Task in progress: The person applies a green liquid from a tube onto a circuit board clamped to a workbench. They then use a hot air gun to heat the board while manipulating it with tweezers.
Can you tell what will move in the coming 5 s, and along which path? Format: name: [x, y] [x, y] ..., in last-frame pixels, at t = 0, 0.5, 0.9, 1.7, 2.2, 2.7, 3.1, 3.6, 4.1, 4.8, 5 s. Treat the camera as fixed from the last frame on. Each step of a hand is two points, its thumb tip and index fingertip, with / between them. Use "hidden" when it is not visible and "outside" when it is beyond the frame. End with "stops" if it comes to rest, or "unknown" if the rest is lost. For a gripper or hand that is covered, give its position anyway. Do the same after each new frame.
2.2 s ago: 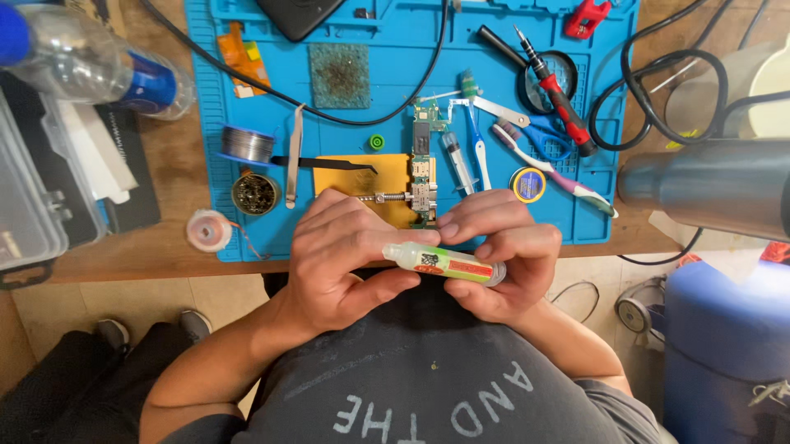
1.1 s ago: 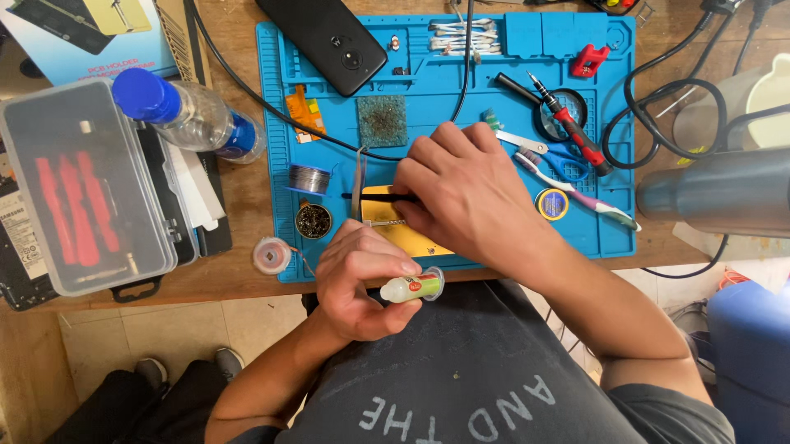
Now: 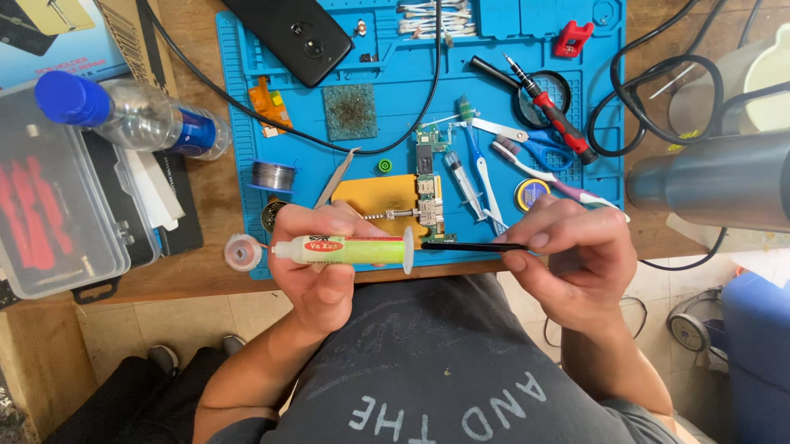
flux syringe with green label: [343, 250] [405, 274] [416, 282] [417, 283] [417, 282] [415, 283] [417, 282] [319, 246] [436, 253] [527, 238] [504, 249]
black tweezers: [479, 247] [482, 249] hidden hidden hidden hidden hidden [400, 190] [372, 181] stops
left hand: [344, 272]/[341, 235] [407, 300]/[394, 263] [429, 302]/[423, 265] [430, 306]/[421, 268] [430, 304]/[421, 266] [429, 306]/[420, 267] [430, 305]/[421, 266] [330, 269]/[310, 233] [439, 277]/[429, 245] [419, 273]/[422, 257] [412, 278]/[392, 276]
right hand: [509, 261]/[549, 251] [476, 274]/[470, 253] [471, 279]/[472, 270] [476, 279]/[479, 270] [474, 281]/[478, 269] [473, 280]/[476, 271] [475, 278]/[477, 268] [410, 198]/[421, 183] [481, 282]/[466, 229] [541, 256]/[554, 230] [514, 265]/[530, 243]

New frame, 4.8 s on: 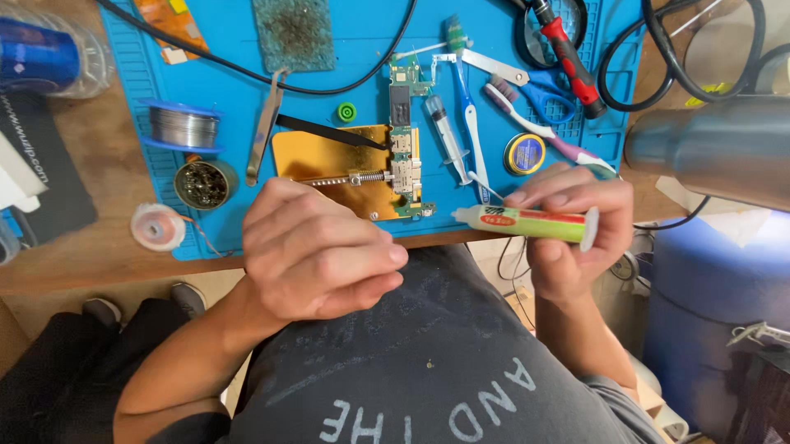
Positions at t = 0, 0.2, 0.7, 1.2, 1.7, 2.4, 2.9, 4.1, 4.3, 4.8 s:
flux syringe with green label: [527, 223] [497, 232] [474, 224] [466, 222] [467, 225] [472, 228] [461, 232] [468, 227] [470, 230] [462, 233]
left hand: [398, 278]/[402, 255] [390, 287]/[362, 273] [372, 271]/[326, 275] [373, 266]/[326, 274] [372, 262]/[332, 268] [377, 261]/[336, 266] stops
right hand: [546, 249]/[559, 213] [509, 254]/[528, 226] [485, 240]/[510, 211] [470, 239]/[498, 210] [469, 243]/[500, 217] [474, 246]/[506, 219] [458, 249]/[493, 224] [471, 245]/[501, 220] [469, 245]/[502, 221] [462, 252]/[491, 225]

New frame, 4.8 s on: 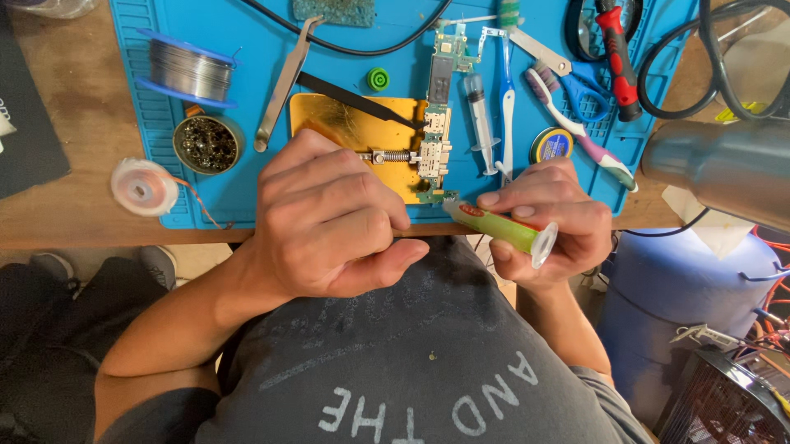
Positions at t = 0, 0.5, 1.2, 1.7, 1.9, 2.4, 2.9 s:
flux syringe with green label: [499, 227] [499, 230] [507, 227] [596, 186] [561, 156] [535, 120] [420, 78]
left hand: [426, 248]/[368, 250] [427, 248]/[369, 249] [429, 249]/[372, 248] [428, 272]/[381, 255] [404, 316]/[431, 263] [358, 365]/[380, 280] [362, 347]/[367, 279]
right hand: [499, 247]/[532, 221] [497, 249]/[531, 224] [504, 242]/[539, 222] [588, 220]/[627, 197] [543, 182]/[609, 122] [528, 151]/[555, 105] [377, 118]/[439, 70]

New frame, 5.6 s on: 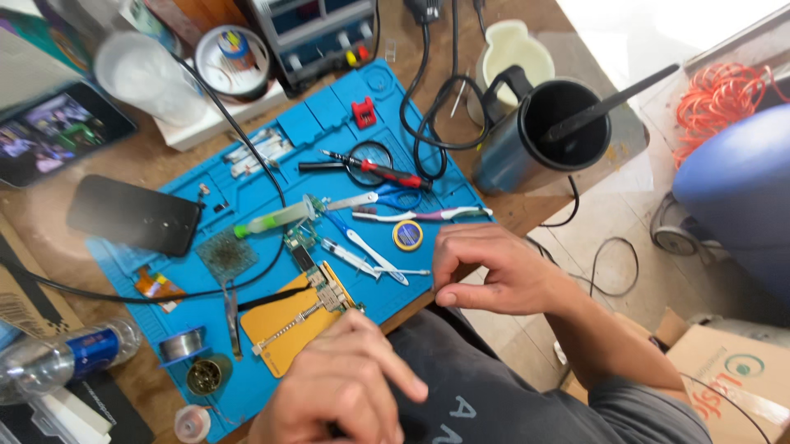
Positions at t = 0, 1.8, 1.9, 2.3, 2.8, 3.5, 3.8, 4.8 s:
hot air gun: hidden outside outside outside [281, 21] [244, 331] [268, 351] [312, 341]
left hand: [369, 432]/outside [430, 1]/outside outside [441, 23]/outside [415, 140]/[404, 96] [350, 337]/[374, 276] [348, 361]/[353, 298] [334, 367]/[319, 269]

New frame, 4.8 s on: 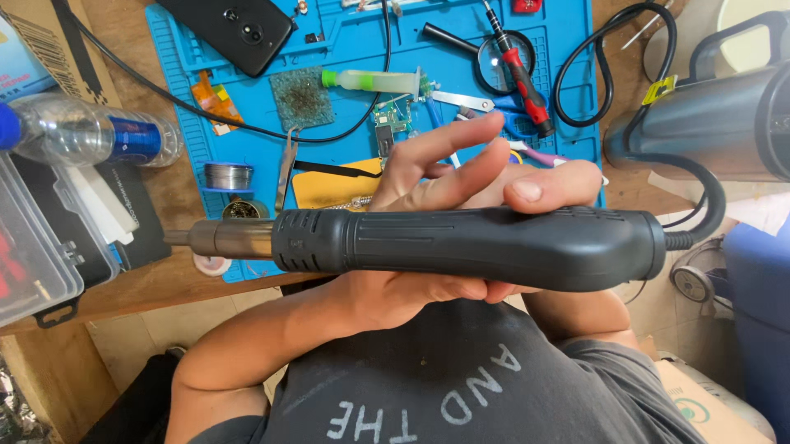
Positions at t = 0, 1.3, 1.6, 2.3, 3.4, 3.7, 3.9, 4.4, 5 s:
hot air gun: [438, 243] [546, 144] [552, 154] [522, 170] [571, 223] [583, 218] [596, 221] [556, 264] [561, 271]
left hand: [474, 285]/[492, 164] [385, 383]/[405, 384] [249, 399]/[291, 400] [414, 415]/[454, 385] [402, 398]/[436, 380] [396, 395]/[429, 377] [388, 391]/[418, 376] [386, 382]/[406, 370] [388, 385]/[400, 380]
right hand: [495, 292]/[520, 215] [692, 196]/[656, 62] [690, 193]/[647, 54] [633, 218]/[624, 109] [617, 265]/[661, 188] [662, 269]/[697, 172] [702, 283]/[671, 174] [638, 320]/[704, 210] [601, 332]/[671, 235]

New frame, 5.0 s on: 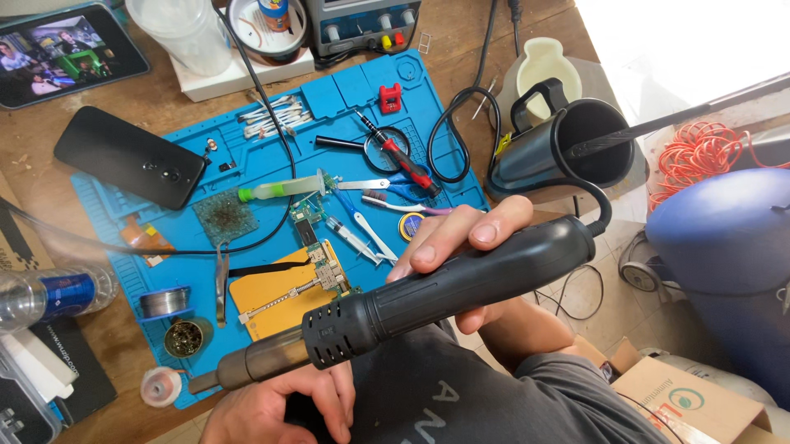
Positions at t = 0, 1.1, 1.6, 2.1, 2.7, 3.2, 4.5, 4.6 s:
hot air gun: [426, 297] [468, 281] [450, 298] [436, 296] [409, 294] [410, 292] [415, 278] [414, 276]
left hand: outside/[346, 441] outside outside outside outside outside [259, 266]/[266, 270] [250, 260]/[262, 263]
right hand: [472, 336]/[481, 249] [547, 312]/[495, 254] [517, 345]/[471, 279] [492, 341]/[452, 274] [448, 321]/[420, 275] [462, 344]/[417, 273] [410, 312]/[406, 269] [438, 320]/[412, 253]

